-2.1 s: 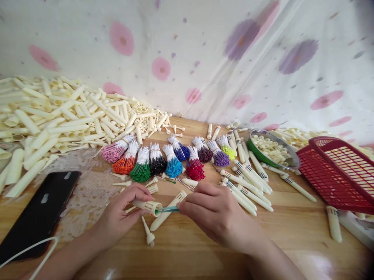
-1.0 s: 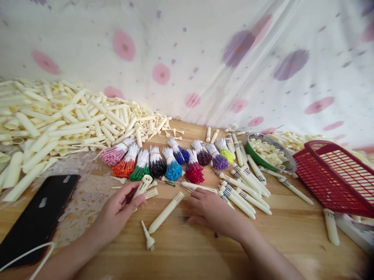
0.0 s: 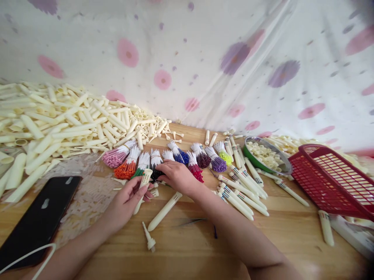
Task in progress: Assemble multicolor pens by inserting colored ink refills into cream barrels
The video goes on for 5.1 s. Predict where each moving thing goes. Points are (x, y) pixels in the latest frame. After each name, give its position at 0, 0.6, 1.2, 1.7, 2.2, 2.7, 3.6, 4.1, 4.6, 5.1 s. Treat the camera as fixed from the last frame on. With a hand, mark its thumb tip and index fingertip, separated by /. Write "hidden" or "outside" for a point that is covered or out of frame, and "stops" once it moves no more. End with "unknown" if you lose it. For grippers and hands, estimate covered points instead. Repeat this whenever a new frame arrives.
cream slotted pen barrel: (143, 187) (148, 187) (156, 198) (156, 198) (157, 199) (156, 197) (149, 207) (157, 214) stops
teal tweezers: (192, 221) (192, 221) (192, 221) (192, 221) (192, 221) (192, 221) (186, 222) (194, 206) (175, 212) (174, 212)
dark-tipped ink refill: hidden (173, 172) (176, 181) (176, 181) (173, 184) (167, 185) hidden hidden hidden hidden
left hand: (152, 184)/(152, 183) (154, 190)/(155, 184) (156, 202)/(163, 192) (156, 203)/(162, 192) (156, 203)/(164, 193) (155, 202)/(162, 204) (150, 208)/(154, 203) (151, 212)/(163, 206) (152, 217)/(167, 205) (155, 217)/(168, 205)
right hand: (158, 178)/(156, 171) (183, 173)/(179, 171) (190, 167)/(193, 168) (185, 169)/(189, 170) (183, 170)/(187, 171) (170, 181)/(172, 181) (188, 223)/(189, 222) (199, 203)/(193, 199) (185, 213)/(184, 216) (182, 211)/(183, 217)

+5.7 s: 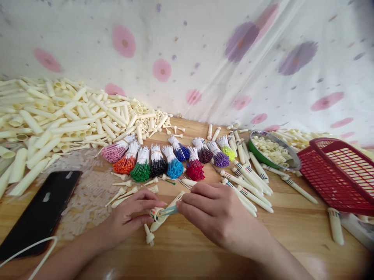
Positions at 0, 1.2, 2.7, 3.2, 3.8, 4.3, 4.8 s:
cream slotted pen barrel: (154, 213) (148, 192) (160, 182) (160, 182) (168, 185) (170, 187) (170, 188)
teal tweezers: (170, 210) hidden (196, 208) stops
light blue ink refill: hidden hidden (171, 169) (177, 169) (201, 167) (195, 174) (195, 176)
left hand: (153, 214)/(165, 205) (148, 198)/(154, 188) (168, 175)/(166, 173) (167, 176)/(168, 177) (165, 186)/(172, 182) (167, 188)/(174, 183) (167, 190)/(174, 184)
right hand: (181, 212)/(185, 217) (187, 202)/(188, 197) (174, 170)/(171, 174) (197, 179)/(192, 175) (222, 159)/(221, 160) (209, 165)/(208, 168) (204, 168)/(204, 171)

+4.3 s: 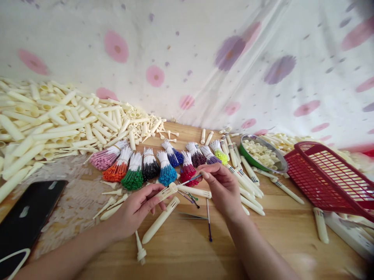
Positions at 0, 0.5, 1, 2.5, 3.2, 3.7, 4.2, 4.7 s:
cream slotted pen barrel: (163, 194) (164, 195) (163, 195) (158, 201) (158, 198) (160, 199) (165, 205) (165, 209)
teal tweezers: (193, 217) (193, 217) (193, 217) (188, 205) (186, 205) (186, 204) (188, 205) (188, 211)
light blue ink refill: (188, 181) (188, 183) (175, 188) hidden hidden hidden hidden hidden
left hand: (160, 196)/(168, 191) (160, 198)/(168, 192) (160, 197)/(168, 191) (158, 201)/(158, 198) (158, 199)/(159, 198) (159, 202)/(164, 196) (160, 208)/(173, 197) (160, 212)/(171, 203)
right hand: (203, 172)/(202, 175) (197, 175)/(197, 178) (179, 189)/(176, 189) (195, 208)/(200, 215) (189, 206)/(194, 212) (192, 205)/(198, 213) (194, 205)/(198, 214) (194, 211)/(199, 219)

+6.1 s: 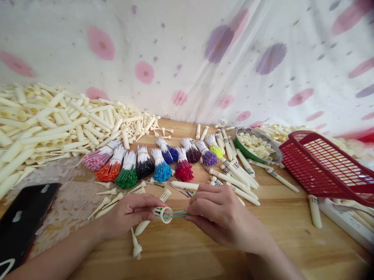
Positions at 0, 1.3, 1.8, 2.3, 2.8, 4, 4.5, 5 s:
cream slotted pen barrel: (159, 212) (150, 185) (148, 186) (150, 187) (155, 199) (158, 197) (158, 197) (155, 200)
teal tweezers: (179, 214) (187, 204) (187, 204) (187, 204) (187, 204) (187, 204) (187, 204) (183, 197)
dark blue ink refill: hidden hidden (165, 148) (176, 151) (186, 192) (178, 185) (168, 191) hidden
left hand: (158, 216)/(166, 208) (151, 189)/(152, 181) (151, 190)/(152, 181) (152, 192)/(152, 182) (153, 204)/(157, 194) (157, 203)/(164, 192) (157, 203)/(166, 192) (155, 206)/(162, 194)
right hand: (188, 211)/(192, 222) (180, 184)/(181, 179) (173, 163)/(163, 146) (183, 157)/(180, 154) (209, 185)/(221, 177) (188, 176)/(197, 173) (169, 191)/(172, 187) (173, 203)/(164, 201)

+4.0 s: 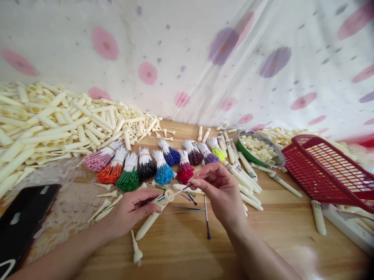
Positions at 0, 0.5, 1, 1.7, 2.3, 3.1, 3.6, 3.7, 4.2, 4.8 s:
cream slotted pen barrel: (160, 201) (160, 201) (157, 204) (156, 199) (150, 202) (152, 203) (153, 204) (155, 205) (162, 205) (152, 190)
teal tweezers: (190, 208) (190, 208) (186, 201) (182, 194) (184, 194) (175, 212) (174, 211) (176, 210) (182, 206) (186, 215)
dark blue ink refill: (182, 190) (172, 196) hidden hidden hidden hidden hidden hidden hidden hidden
cream pointed pen cap insert: hidden hidden hidden (102, 208) (102, 208) (102, 208) (102, 208) (102, 208) (109, 223) (119, 243)
left hand: (159, 207)/(166, 196) (160, 206)/(168, 196) (157, 209)/(164, 198) (156, 207)/(163, 195) (152, 204)/(153, 200) (154, 205)/(158, 202) (155, 206)/(159, 201) (156, 208)/(163, 201) (156, 210)/(170, 199) (155, 196)/(156, 187)
right hand: (192, 180)/(202, 177) (173, 195)/(176, 191) (176, 208)/(167, 206) (189, 206)/(185, 207) (191, 193)/(185, 189) (183, 212)/(181, 214) (184, 210)/(182, 215) (186, 209)/(183, 214) (189, 207)/(186, 207) (180, 200)/(184, 197)

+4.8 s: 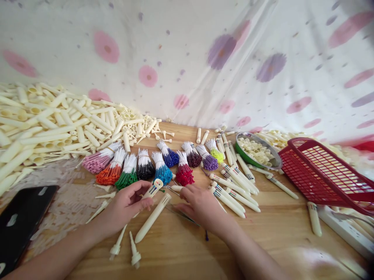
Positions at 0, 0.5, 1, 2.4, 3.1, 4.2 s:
cream slotted pen barrel: (151, 191) (153, 192) (153, 192) (157, 196) (155, 194) (166, 194)
red ink refill: hidden hidden hidden (187, 173) (186, 179) (193, 181)
cream pointed pen cap insert: (117, 244) (126, 243) (126, 244) (126, 244) (122, 246) (122, 248)
left hand: (154, 198)/(155, 188) (156, 198)/(156, 190) (155, 199)/(155, 190) (159, 200)/(160, 193) (158, 199)/(159, 193) (165, 195)/(169, 190)
right hand: (179, 202)/(182, 198) (188, 177)/(179, 169) (191, 176)/(186, 166) (193, 178)/(186, 178) (194, 191)/(190, 196) (219, 178)/(225, 177)

